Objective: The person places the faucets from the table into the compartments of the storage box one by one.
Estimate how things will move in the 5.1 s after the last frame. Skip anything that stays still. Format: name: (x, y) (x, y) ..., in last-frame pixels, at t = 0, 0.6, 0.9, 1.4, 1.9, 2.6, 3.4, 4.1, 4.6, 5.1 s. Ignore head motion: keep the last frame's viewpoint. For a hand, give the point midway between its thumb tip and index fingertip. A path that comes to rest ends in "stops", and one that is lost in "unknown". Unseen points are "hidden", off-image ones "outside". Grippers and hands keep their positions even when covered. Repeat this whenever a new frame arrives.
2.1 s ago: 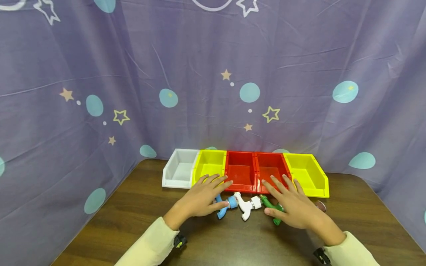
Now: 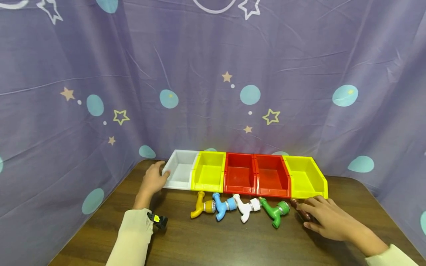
brown faucet: (305, 211) (305, 211) (306, 215) (307, 217) (310, 214) (305, 189) (300, 174) (295, 173) (295, 177) (297, 180)
right hand: (295, 216) (295, 220) (297, 223) (297, 224) (302, 223) (300, 197) (293, 182) (290, 185) (288, 186) (289, 188)

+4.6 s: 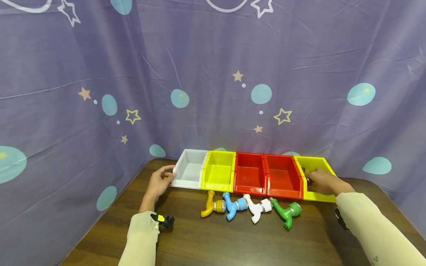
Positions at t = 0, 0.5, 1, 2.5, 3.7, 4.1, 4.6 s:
green faucet: (286, 213) (286, 213) (286, 213) (286, 213) (285, 215) (286, 208) (284, 195)
right hand: (300, 187) (301, 189) (304, 187) (285, 210) (278, 227) (280, 221) (279, 207)

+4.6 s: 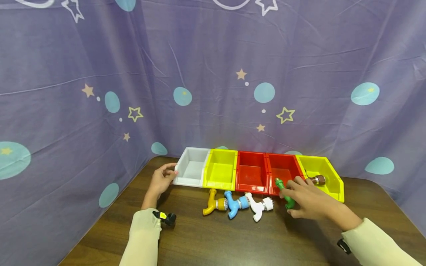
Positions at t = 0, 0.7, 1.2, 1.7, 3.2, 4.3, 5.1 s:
green faucet: (286, 194) (280, 176) (277, 172) (276, 172) (283, 176) stops
right hand: (280, 206) (273, 185) (270, 180) (269, 180) (278, 184) (264, 203) (251, 217)

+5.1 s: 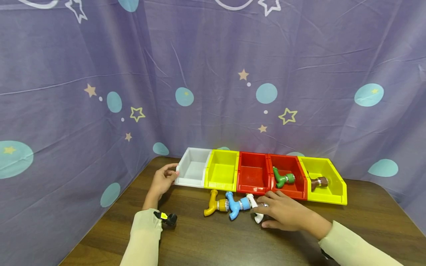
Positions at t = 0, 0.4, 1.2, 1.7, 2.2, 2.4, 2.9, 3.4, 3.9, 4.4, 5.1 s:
white faucet: (257, 208) (256, 209) (259, 210) (260, 203) (256, 189) (254, 181) (250, 172) (249, 171) (247, 168) (246, 171) (247, 172)
right hand: (252, 219) (249, 220) (254, 223) (256, 216) (251, 201) (248, 192) (244, 181) (241, 179) stops

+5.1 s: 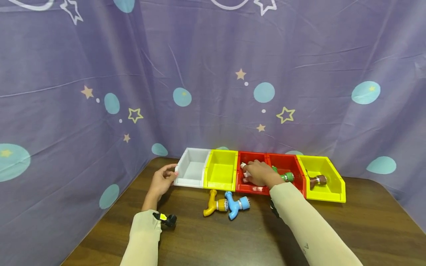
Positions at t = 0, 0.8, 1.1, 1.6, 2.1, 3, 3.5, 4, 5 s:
left hand: (173, 169) (173, 169) (173, 170) (172, 169) (173, 169) (172, 169) (172, 170) (172, 169) (202, 181)
right hand: (240, 177) (250, 173) (258, 171) (278, 168) (299, 166) (328, 172) (337, 177) (337, 179) (339, 182)

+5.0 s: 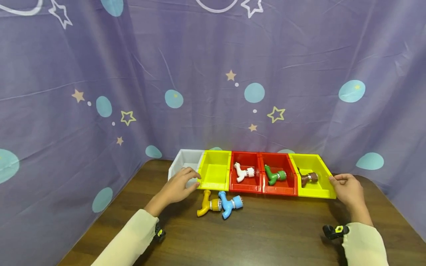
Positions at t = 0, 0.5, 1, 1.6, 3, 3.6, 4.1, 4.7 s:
yellow faucet: (208, 204) (208, 204) (210, 205) (210, 206) (216, 171) stops
left hand: (195, 182) (201, 205) (202, 215) (201, 219) (212, 182) stops

